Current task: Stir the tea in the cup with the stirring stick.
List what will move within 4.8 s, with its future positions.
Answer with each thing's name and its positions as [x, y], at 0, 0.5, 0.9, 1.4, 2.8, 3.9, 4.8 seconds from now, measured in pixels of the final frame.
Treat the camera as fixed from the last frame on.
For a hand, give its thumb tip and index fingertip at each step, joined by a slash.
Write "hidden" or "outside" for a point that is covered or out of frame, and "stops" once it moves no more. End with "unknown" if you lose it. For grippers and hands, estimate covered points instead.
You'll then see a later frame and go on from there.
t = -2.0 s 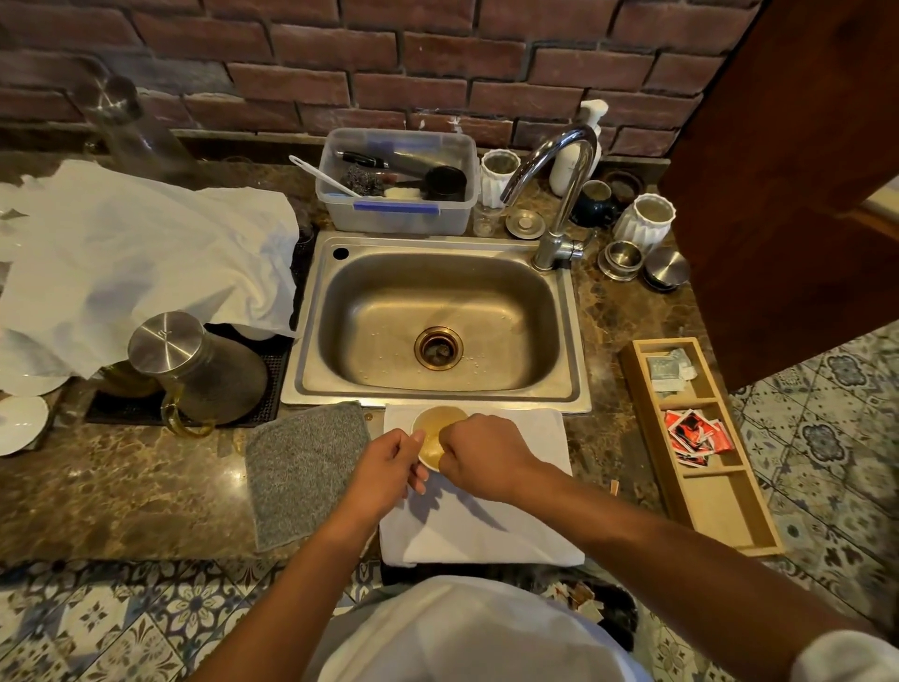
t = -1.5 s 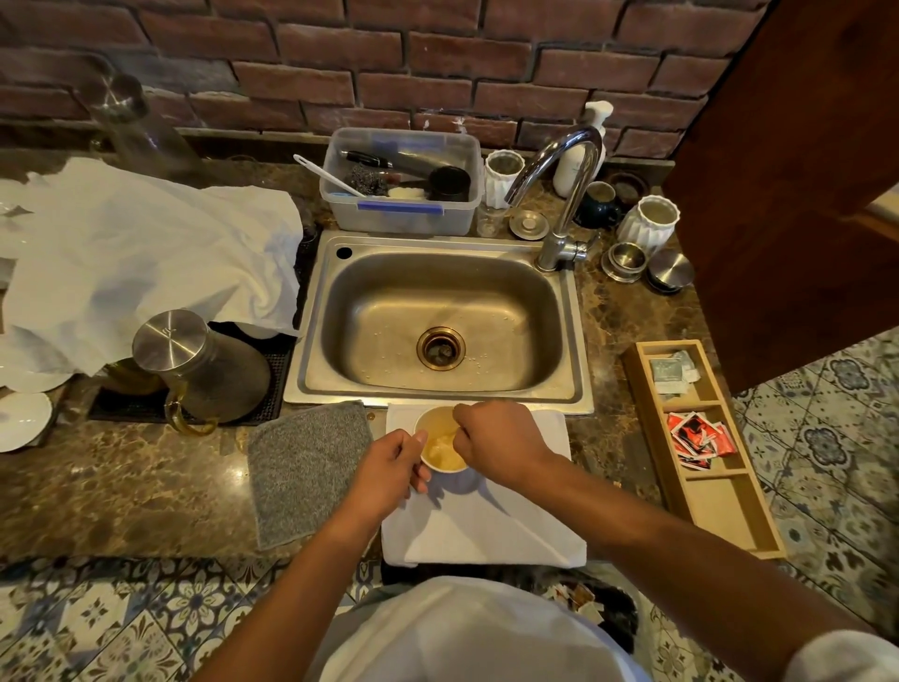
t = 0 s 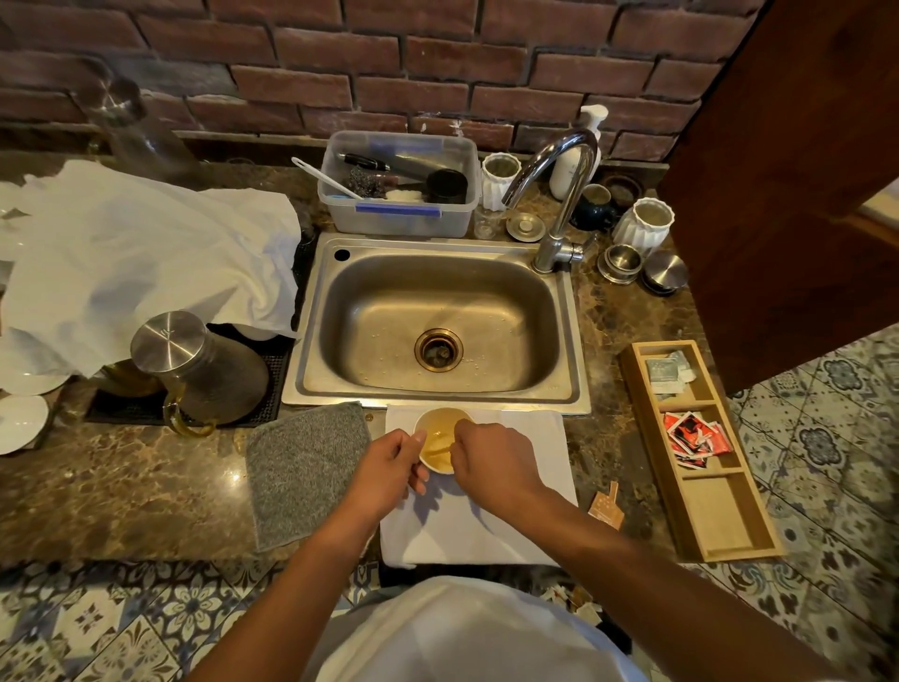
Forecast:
wooden stirring stick: [441, 451] hidden hidden hidden hidden hidden [514, 454]
right hand: [451, 439]/[457, 433] [455, 445]/[470, 449] [453, 445]/[461, 422] [467, 441]/[480, 442] [452, 449]/[457, 449] [453, 443]/[460, 437] [548, 462]/[551, 491]

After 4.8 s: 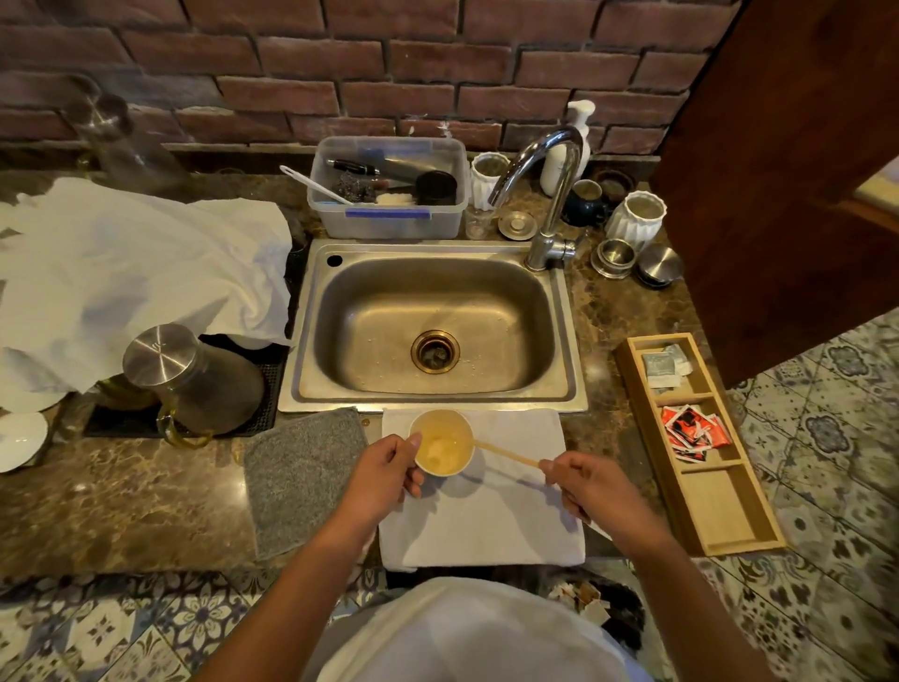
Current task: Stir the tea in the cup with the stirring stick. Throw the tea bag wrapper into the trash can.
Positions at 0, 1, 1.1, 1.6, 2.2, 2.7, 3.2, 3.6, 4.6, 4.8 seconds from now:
wooden stirring stick: [508, 454] [568, 425] [556, 423] [534, 461] [530, 467] [528, 448] stops
orange and white tea bag wrapper: [609, 513] [609, 513] [609, 513] [609, 513] [609, 513] [609, 513] [609, 513] [611, 511] [602, 493] [600, 492]
left hand: [417, 437]/[415, 467] [414, 438]/[414, 468] [413, 438]/[414, 468] [411, 441]/[414, 469] [409, 443]/[412, 470] [410, 435]/[412, 478] [560, 478]/[549, 492] [607, 500]/[593, 484] [599, 481]/[587, 490] [593, 480]/[585, 492]
right hand: [543, 461]/[547, 491] [602, 467]/[586, 475] [588, 471]/[574, 477] [550, 501]/[549, 514] [546, 505]/[546, 526] [582, 495]/[579, 519] [610, 513]/[630, 509] [610, 519]/[624, 512] [616, 495]/[630, 491] [607, 497]/[630, 486]

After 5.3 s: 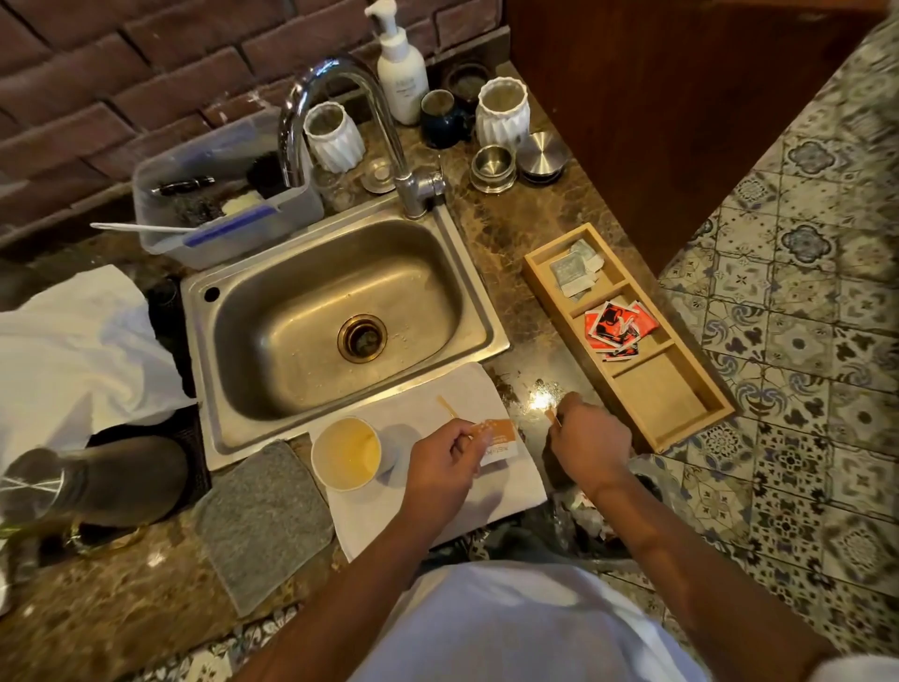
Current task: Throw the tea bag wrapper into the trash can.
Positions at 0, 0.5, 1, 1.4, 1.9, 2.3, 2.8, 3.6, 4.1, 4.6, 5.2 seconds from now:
orange and white tea bag wrapper: [496, 440] [497, 443] [495, 443] [509, 445] [499, 456] [499, 450] [501, 448] [448, 514] [524, 601] [681, 637] [664, 581]
torn orange wrapper strip: [551, 415] [553, 418] [555, 421] [562, 424] [553, 428] [546, 432] [520, 441] [501, 521] [604, 624] outside [701, 610]
left hand: [487, 432]/[484, 442] [489, 435]/[486, 445] [488, 437]/[483, 449] [498, 437]/[493, 447] [489, 448]/[486, 460] [489, 441]/[488, 453] [486, 439]/[488, 460] [436, 500]/[431, 524] [513, 580]/[499, 611] [664, 613]/[671, 640] [654, 562]/[652, 577]
right hand: [559, 421]/[568, 412] [565, 427]/[566, 429] [564, 427]/[577, 418] [563, 429]/[562, 412] [575, 429]/[571, 429] [559, 411]/[553, 417] [537, 434]/[530, 422] [526, 529]/[515, 539] [627, 649]/[612, 635] outside [712, 623]/[705, 647]

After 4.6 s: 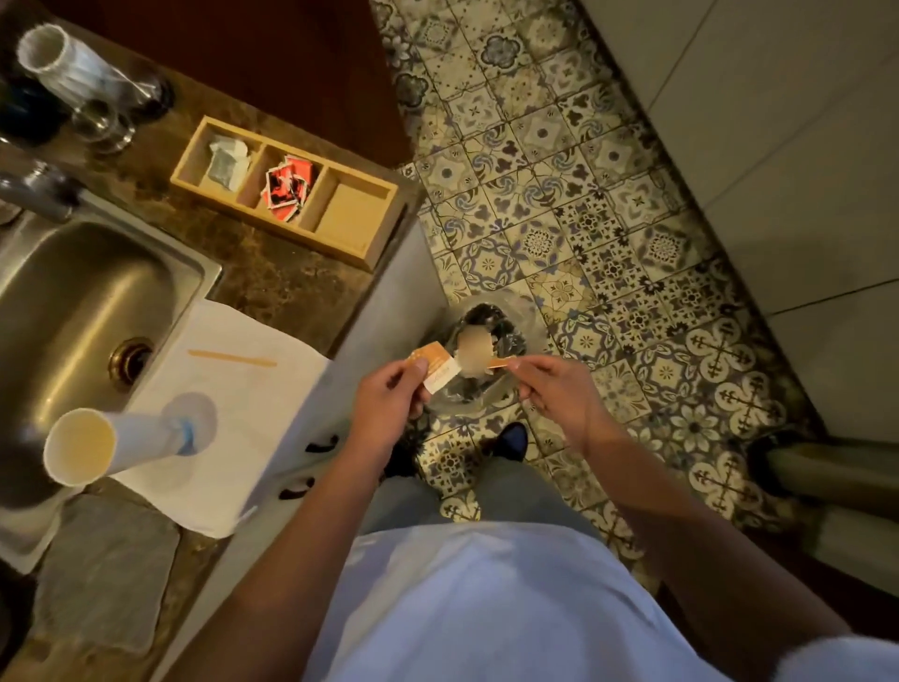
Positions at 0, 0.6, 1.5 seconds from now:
orange and white tea bag wrapper: [435, 366] [459, 350] [450, 353]
left hand: [421, 360]/[435, 374] [447, 343]/[453, 354] [443, 349]/[443, 363]

